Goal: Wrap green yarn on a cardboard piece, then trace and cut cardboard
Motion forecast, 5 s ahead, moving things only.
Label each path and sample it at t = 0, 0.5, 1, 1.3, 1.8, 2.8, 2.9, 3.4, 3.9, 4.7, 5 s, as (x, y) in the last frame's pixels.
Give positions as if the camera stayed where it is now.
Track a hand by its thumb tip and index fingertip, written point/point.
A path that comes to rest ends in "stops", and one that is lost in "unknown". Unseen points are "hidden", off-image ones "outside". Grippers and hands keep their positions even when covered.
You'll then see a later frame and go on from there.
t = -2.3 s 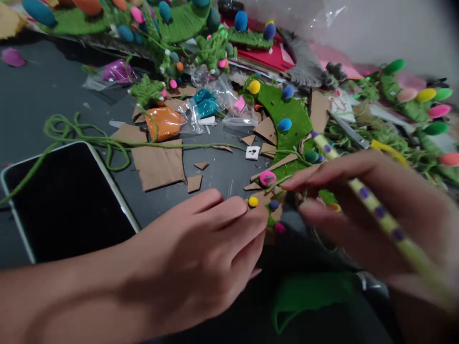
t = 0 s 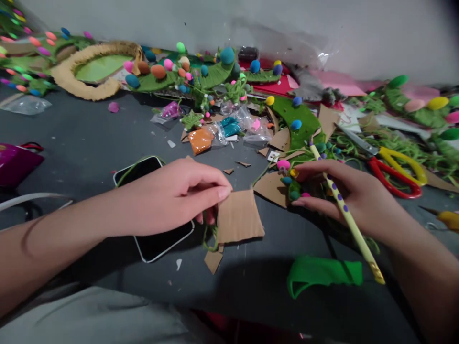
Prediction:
yellow pencil with purple dots: (347, 216) (410, 213) (416, 202) (413, 209) (407, 217) (402, 211) (385, 220) (358, 232) (333, 224) (356, 226) (407, 186)
small green piece with pom-poms: (294, 188) (316, 167) (321, 158) (320, 161) (316, 167) (317, 165) (303, 182) (295, 198) (288, 195) (290, 194) (293, 194)
squarish cardboard piece: (239, 217) (248, 211) (257, 205) (262, 201) (282, 214) (283, 211) (285, 216) (283, 217) (286, 208) stops
fan-shaped cardboard piece: (271, 188) (271, 188) (271, 188) (267, 156) (247, 143) stops
long green yarn strand: (210, 236) (216, 240) (222, 245) (226, 247) stops
right hand: (296, 199)/(297, 173) (320, 178)/(324, 154) (326, 166)/(325, 150) (321, 175)/(326, 154) (316, 181)/(321, 157) (319, 181)/(322, 157) (310, 195)/(311, 165) (300, 215)/(296, 182) (294, 207)/(287, 179) (308, 202)/(300, 168) (350, 169)/(330, 186)

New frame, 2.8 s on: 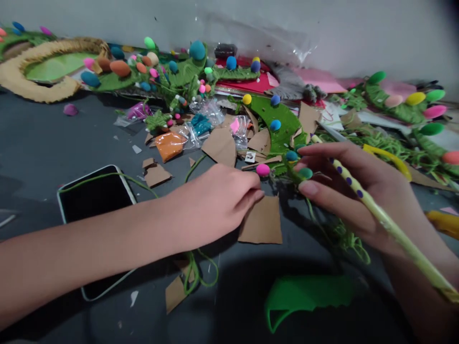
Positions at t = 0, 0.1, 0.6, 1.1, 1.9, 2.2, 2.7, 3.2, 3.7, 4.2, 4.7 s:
yellow pencil with purple dots: (387, 223) (368, 234) (340, 248) (313, 238) (337, 242) (391, 193) (381, 199) (381, 208) stops
small green piece with pom-poms: (294, 168) (279, 189) (273, 207) (266, 203) (268, 201) (271, 202) stops
left hand: (259, 190)/(245, 205) (257, 190)/(244, 202) (256, 229)/(249, 199) (257, 215)/(245, 186) (254, 222)/(257, 206) (254, 220)/(262, 211) (253, 218)/(268, 214) (252, 219)/(271, 215) stops
right hand: (296, 187)/(299, 159) (286, 204)/(286, 169) (278, 226)/(273, 189) (273, 217)/(263, 186) (285, 212)/(275, 173) (328, 174)/(309, 192) (293, 195)/(308, 205) (290, 199)/(307, 209) (288, 203)/(306, 211) stops

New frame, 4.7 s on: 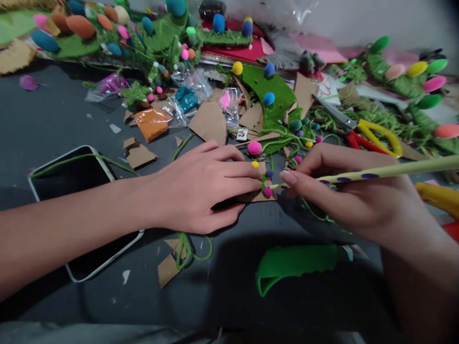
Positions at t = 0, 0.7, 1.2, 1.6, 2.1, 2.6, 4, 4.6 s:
yellow pencil with purple dots: (373, 174) (372, 172) (371, 171) (373, 166) (368, 187) (353, 213) (353, 206) (344, 226)
right hand: (281, 177)/(296, 187) (281, 177)/(295, 186) (281, 174)/(297, 184) (283, 173)/(298, 183) (285, 178)/(308, 195) (266, 194)/(285, 204) (265, 192)/(284, 200) (265, 201)/(278, 205)

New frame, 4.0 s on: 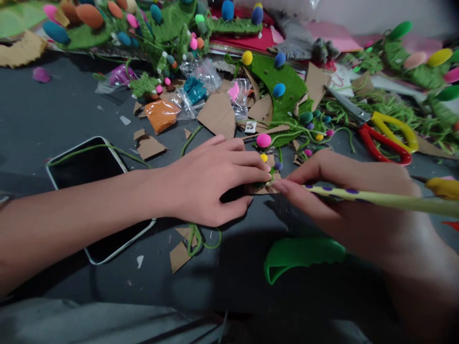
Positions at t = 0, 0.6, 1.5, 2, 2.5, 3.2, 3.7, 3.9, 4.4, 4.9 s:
yellow pencil with purple dots: (369, 197) (360, 216) (364, 208) (361, 208) (367, 201) (399, 137) (396, 119) (384, 112) (368, 121) (362, 120)
right hand: (277, 184)/(295, 191) (277, 192)/(289, 196) (281, 184)/(299, 199) (279, 183)/(303, 200) (282, 183)/(301, 198) (291, 140)/(303, 160) (286, 133)/(302, 155) (277, 134)/(295, 154) (277, 140)/(298, 158) (274, 142)/(295, 157)

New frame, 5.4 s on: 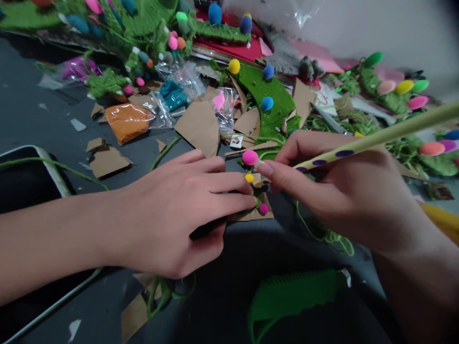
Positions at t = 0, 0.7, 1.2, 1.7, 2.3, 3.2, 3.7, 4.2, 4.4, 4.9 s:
yellow pencil with purple dots: (359, 146) (356, 90) (344, 75) (337, 75) (322, 91) (326, 88) (379, 79) (374, 68) (359, 73) (352, 70)
left hand: (218, 221)/(251, 211) (219, 221)/(249, 208) (222, 219)/(252, 205) (221, 219)/(252, 204) (222, 221)/(253, 203) (216, 220)/(253, 203) (223, 225)/(250, 205) (224, 229)/(250, 208) (222, 232)/(254, 210) (215, 251)/(253, 220)
right hand: (259, 167)/(281, 182) (249, 159)/(278, 179) (250, 161)/(282, 179) (251, 160)/(281, 179) (250, 161)/(277, 174) (250, 162)/(277, 179) (263, 138)/(294, 162) (256, 132)/(286, 162) (251, 139)/(277, 165) (239, 156)/(273, 178)

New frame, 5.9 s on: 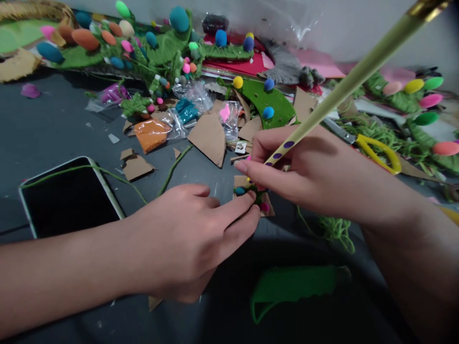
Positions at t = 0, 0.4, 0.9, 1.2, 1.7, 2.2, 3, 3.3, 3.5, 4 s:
yellow pencil with purple dots: (331, 101) (330, 100) (339, 103) (332, 101) (336, 104) (334, 102) (395, 171) (365, 223) (347, 211) (339, 213)
left hand: (221, 242)/(255, 212) (221, 242)/(257, 212) (223, 243)/(257, 212) (222, 241)/(257, 211) (222, 242)/(256, 211) (226, 241)/(257, 211) (220, 223)/(258, 178) (221, 216)/(259, 168) (222, 213)/(257, 173) (242, 204)/(261, 172)
right hand: (241, 166)/(264, 183) (242, 163)/(267, 181) (240, 170)/(264, 183) (240, 169)/(262, 181) (239, 171)/(261, 183) (240, 166)/(263, 183) (295, 171)/(325, 188) (264, 210)/(276, 215) (255, 208)/(270, 212) (259, 201)/(270, 212)

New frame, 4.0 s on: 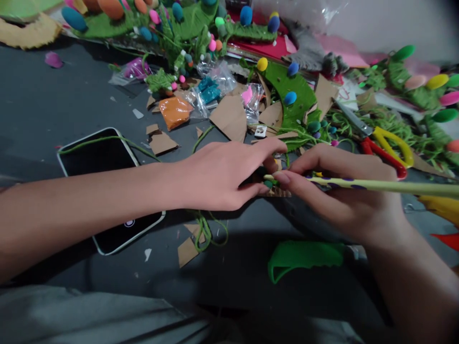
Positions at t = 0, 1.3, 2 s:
yellow pencil with purple dots: (366, 184) (365, 179) (373, 162)
left hand: (263, 182)/(282, 154) (265, 183)/(278, 158) (264, 185)/(272, 160)
right hand: (283, 178)/(294, 188) (277, 174)/(294, 185) (281, 164)/(296, 180)

